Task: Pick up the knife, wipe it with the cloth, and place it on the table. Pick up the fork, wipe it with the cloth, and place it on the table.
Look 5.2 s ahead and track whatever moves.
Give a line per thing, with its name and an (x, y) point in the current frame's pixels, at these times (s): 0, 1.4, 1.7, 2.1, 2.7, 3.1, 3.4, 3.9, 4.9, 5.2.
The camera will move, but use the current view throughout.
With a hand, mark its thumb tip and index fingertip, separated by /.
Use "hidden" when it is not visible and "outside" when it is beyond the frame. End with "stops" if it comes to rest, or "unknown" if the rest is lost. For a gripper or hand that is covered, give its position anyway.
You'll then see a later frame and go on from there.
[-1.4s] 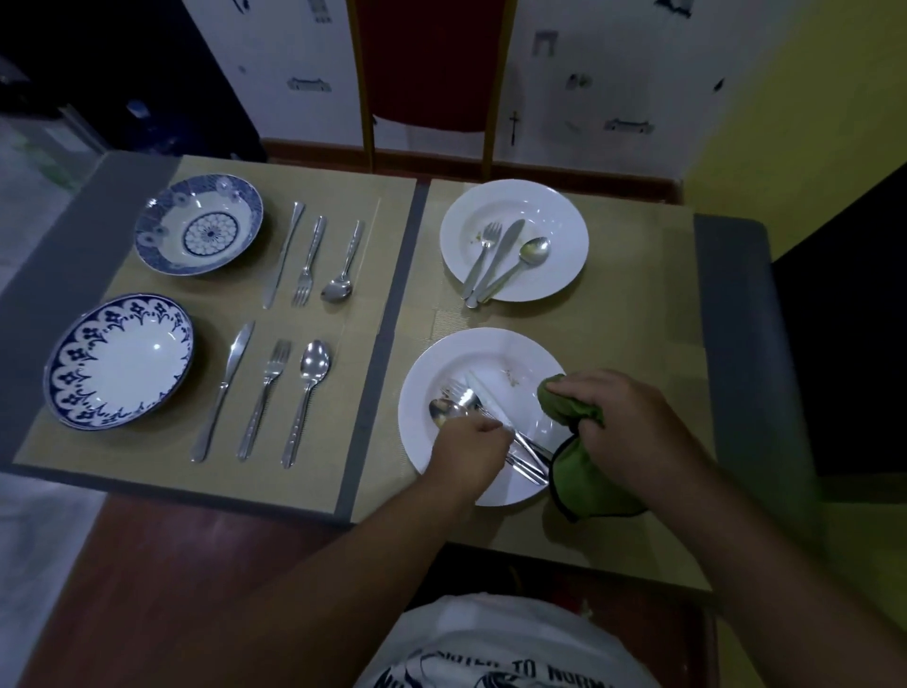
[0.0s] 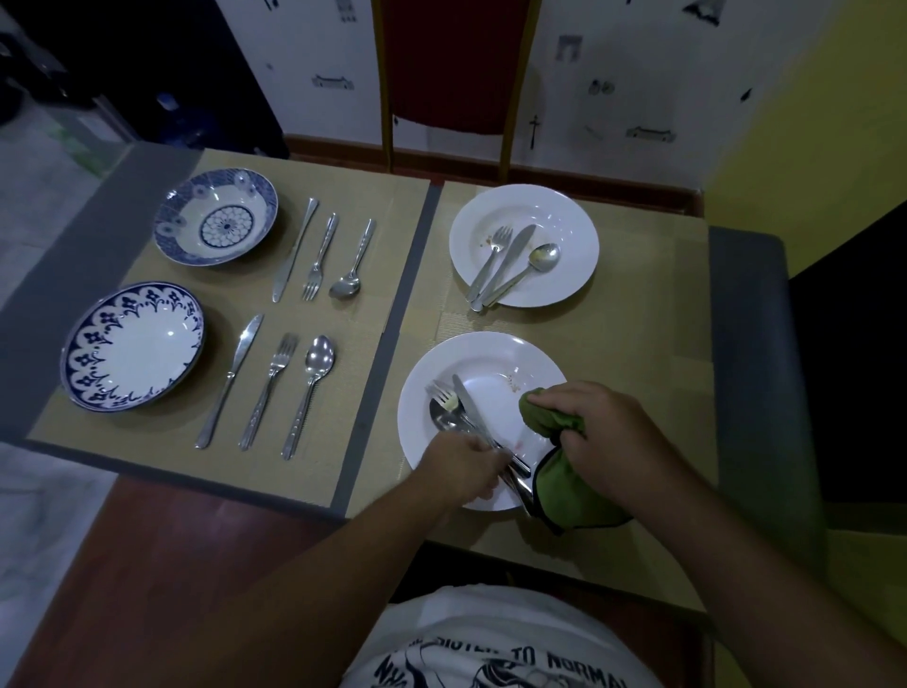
green cloth with black trim: (565, 471) (509, 403) (487, 416) (492, 405) (479, 429) (577, 410) (666, 465) (702, 520) (681, 527) (668, 525)
steel table knife: (490, 441) (440, 419) (442, 421) (437, 423) (447, 441) (499, 436) (592, 424) (630, 472) (609, 459) (605, 460)
left hand: (507, 449)/(498, 470) (434, 458)/(450, 436) (435, 455)/(462, 430) (422, 457)/(448, 435) (450, 453)/(464, 442) (493, 462)/(502, 452) (594, 439)/(605, 443) (631, 486)/(637, 482) (605, 528)/(606, 479) (608, 533)/(608, 482)
right hand: (581, 436)/(549, 415) (528, 382)/(495, 344) (498, 409)/(465, 373) (496, 400)/(469, 361) (482, 435)/(452, 402) (596, 380)/(565, 337) (687, 424)/(654, 370) (718, 489)/(683, 439) (692, 490)/(657, 448) (677, 490)/(644, 447)

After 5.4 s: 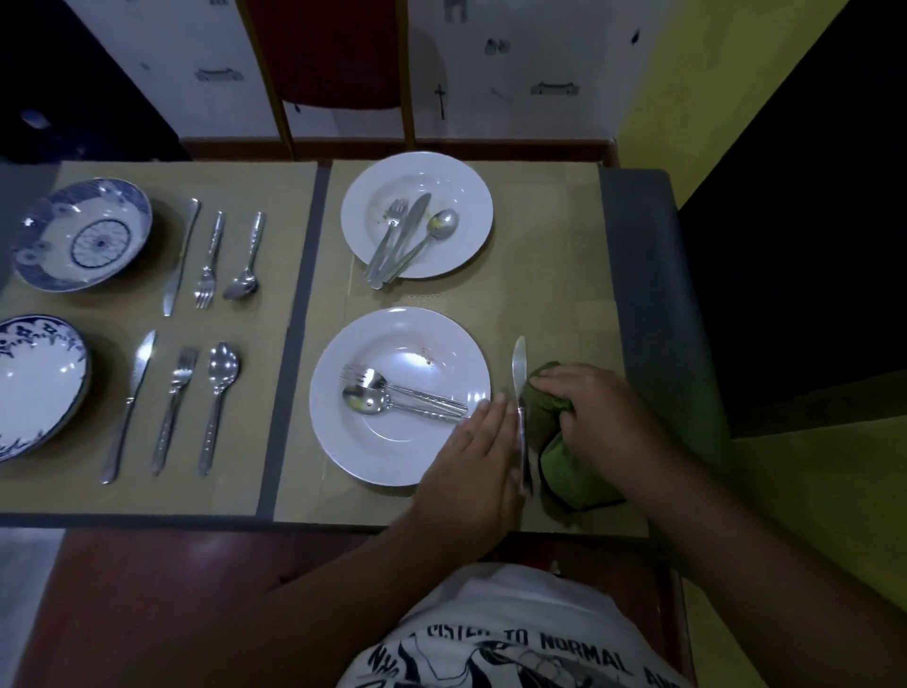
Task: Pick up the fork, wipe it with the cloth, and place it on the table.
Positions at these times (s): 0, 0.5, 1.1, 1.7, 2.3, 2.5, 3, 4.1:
green cloth with black trim: (564, 448) (488, 420) (462, 398) (378, 376) (400, 376) (382, 393) (418, 367) (432, 387)
steel fork: (404, 392) (413, 394) (403, 393) (360, 403) (366, 398) (366, 399) (364, 402) (380, 404)
left hand: (510, 466)/(509, 407) (411, 405)/(421, 408) (392, 394)/(405, 403) (344, 393)/(352, 409) (339, 393)/(354, 398) (341, 387)/(358, 379) (340, 404)/(357, 393) (361, 399)/(374, 384)
right hand: (574, 417)/(539, 388) (497, 394)/(478, 368) (470, 354)/(433, 331) (380, 387)/(355, 360) (403, 333)/(374, 307) (377, 387)/(355, 363) (426, 364)/(397, 339) (444, 350)/(411, 313)

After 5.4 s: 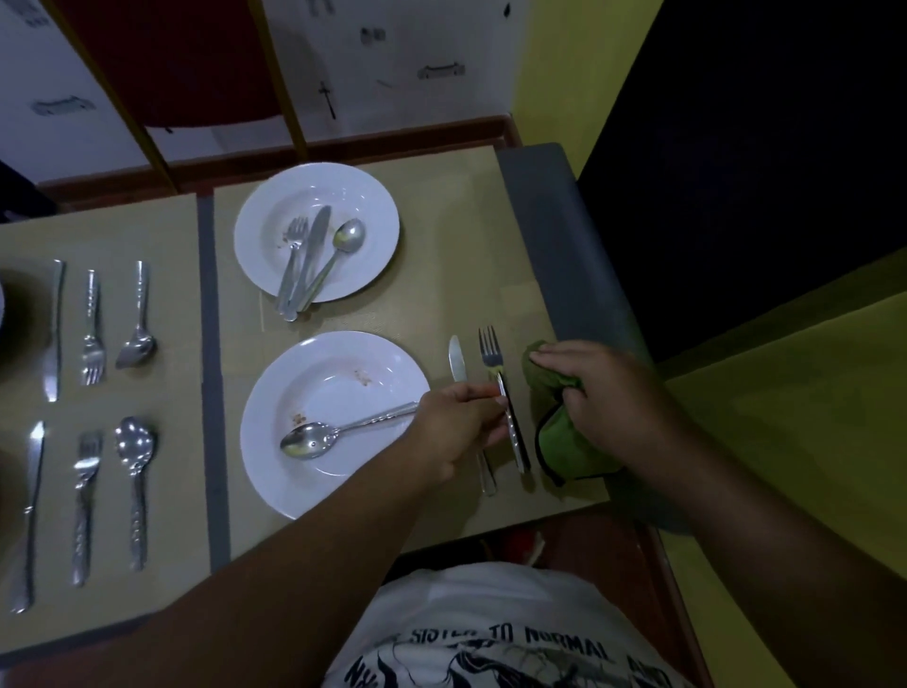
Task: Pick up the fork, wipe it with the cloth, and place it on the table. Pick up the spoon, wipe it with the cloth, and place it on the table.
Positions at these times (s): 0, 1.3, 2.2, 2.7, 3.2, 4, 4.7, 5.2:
green cloth with black trim: (563, 423) (491, 425) (359, 440) (314, 431) (322, 425) (342, 421) (308, 445) (330, 443)
steel spoon: (350, 427) (349, 428) (320, 461) (286, 476) (288, 450) (315, 469) (297, 471) (293, 465)
left hand: (504, 408)/(505, 400) (391, 418)/(401, 417) (315, 470)/(331, 466) (269, 500)/(292, 488) (265, 479)/(288, 459) (302, 471)/(325, 456) (296, 473)/(304, 459) (275, 474)/(294, 459)
right hand: (576, 390)/(536, 351) (497, 383)/(455, 362) (360, 417)/(339, 406) (351, 470)/(305, 455) (329, 387)/(299, 368) (337, 416)/(330, 414) (315, 439)/(290, 439) (329, 419)/(297, 419)

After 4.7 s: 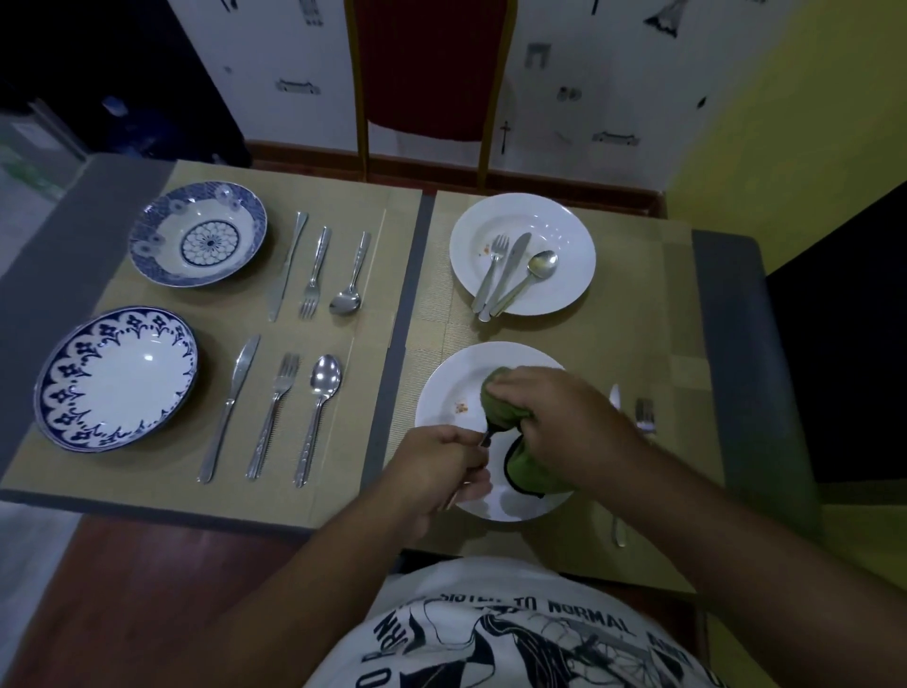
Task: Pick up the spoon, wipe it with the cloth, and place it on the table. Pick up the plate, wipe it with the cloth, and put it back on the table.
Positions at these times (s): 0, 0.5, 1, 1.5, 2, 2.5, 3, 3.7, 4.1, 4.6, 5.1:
green cloth with black trim: (520, 436) (519, 440) (555, 452) (674, 494) (782, 533) (792, 532) (759, 530) (575, 464) (500, 421) (510, 425) (500, 448)
steel spoon: (475, 454) (472, 448) (498, 419) (619, 440) (695, 467) stops
white deep plate: (500, 431) (500, 431) (500, 431) (500, 431) (500, 431) (500, 431) (500, 431) (500, 431) (500, 431) (518, 442) (531, 435)
left hand: (484, 455)/(494, 446) (464, 450)/(483, 443) (499, 425)/(505, 420) (620, 446)/(628, 444) (696, 473)/(700, 472) (702, 467)/(693, 474) (669, 414)/(684, 458) (456, 390)/(491, 409) (389, 392)/(403, 393) (439, 413)/(459, 406) (438, 392)/(461, 392)
right hand: (530, 433)/(503, 425) (527, 420)/(494, 409) (578, 422)/(556, 398) (689, 458)/(653, 409) (798, 499)/(761, 448) (806, 501)/(768, 448) (770, 492)/(734, 441) (593, 432)/(568, 412) (480, 448)/(468, 404) (508, 444)/(500, 393) (498, 490)/(460, 448)

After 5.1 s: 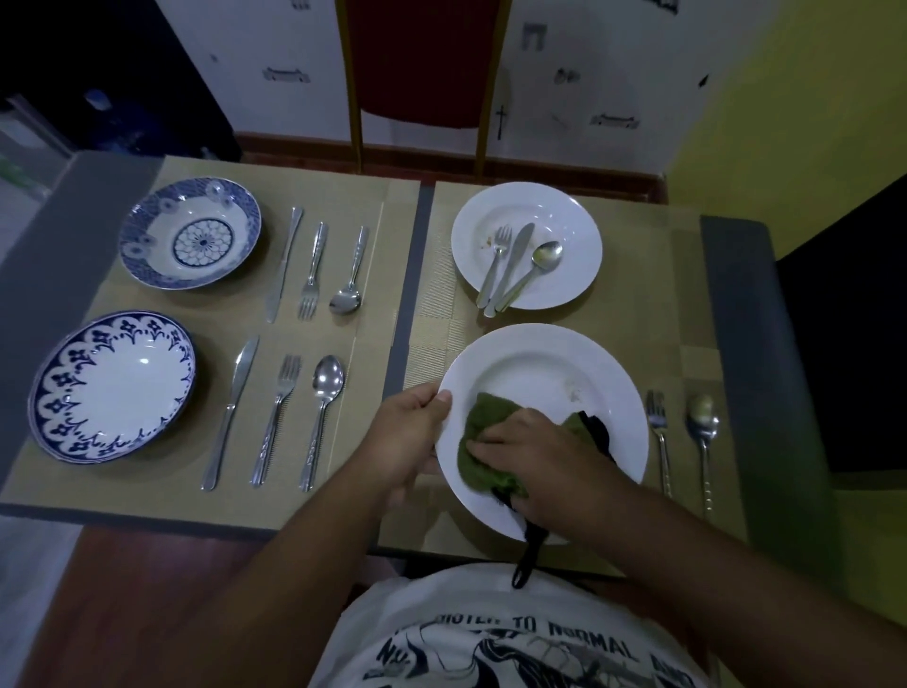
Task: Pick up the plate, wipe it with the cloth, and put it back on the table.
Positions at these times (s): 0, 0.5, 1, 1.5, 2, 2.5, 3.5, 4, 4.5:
green cloth with black trim: (510, 448) (524, 443) (495, 429) (499, 367) (517, 370) (488, 451) (538, 386) (542, 489) (568, 456)
white deep plate: (541, 433) (542, 415) (543, 416) (521, 411) (537, 421) (505, 419) (489, 419) (518, 415) (518, 432)
left hand: (445, 392)/(468, 391) (447, 383)/(471, 393) (441, 381)/(466, 386) (414, 378)/(442, 384) (430, 396)/(456, 400) (413, 391)/(434, 400) (400, 368)/(420, 371) (432, 380)/(450, 381) (422, 386)/(451, 406)
right hand: (510, 491)/(469, 449) (517, 469)/(498, 423) (490, 465)/(453, 417) (506, 387)/(485, 341) (506, 394)/(498, 350) (507, 468)/(473, 431) (554, 409)/(523, 378) (550, 486)/(529, 480) (578, 437)/(551, 414)

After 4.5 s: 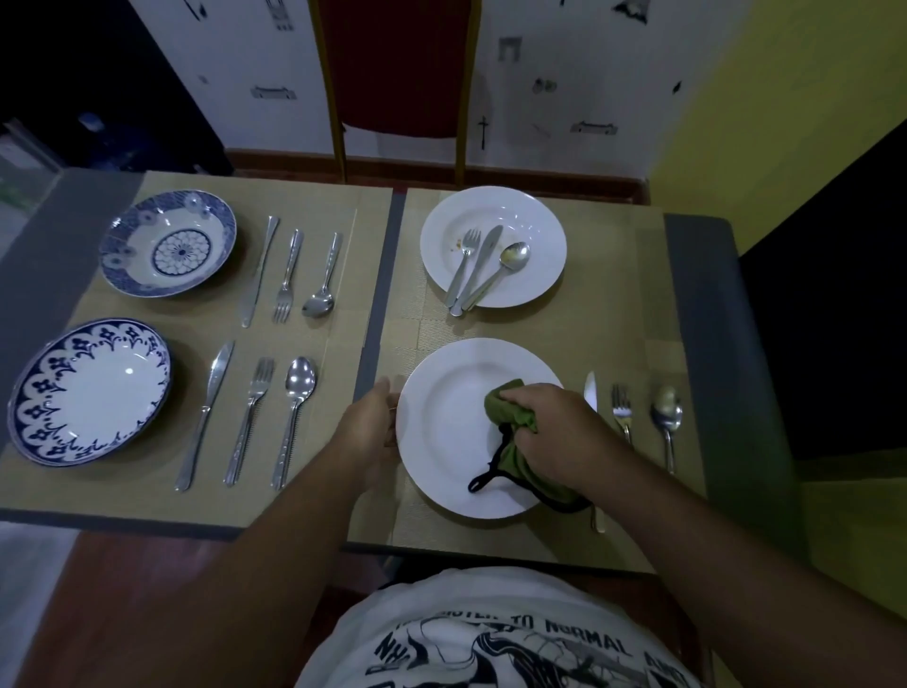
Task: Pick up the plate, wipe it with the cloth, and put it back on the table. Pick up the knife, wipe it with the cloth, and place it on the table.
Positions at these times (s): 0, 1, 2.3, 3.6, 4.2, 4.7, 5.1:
green cloth with black trim: (524, 447) (532, 330) (516, 297) (535, 301) (533, 268) (539, 345) (541, 347)
steel table knife: (476, 270) (476, 270) (486, 315) (484, 325) (497, 354) (480, 286) (478, 344)
left hand: (388, 384)/(419, 404) (435, 294)/(439, 304) (480, 349)/(498, 322) (491, 352)/(495, 332) (493, 388)/(504, 372) (481, 306)/(487, 307) (478, 318)/(488, 303)
right hand: (533, 428)/(510, 406) (545, 301)/(514, 284) (538, 296)/(500, 263) (554, 299)/(521, 259) (551, 288)/(528, 280) (558, 328)/(523, 302) (559, 328)/(524, 298)

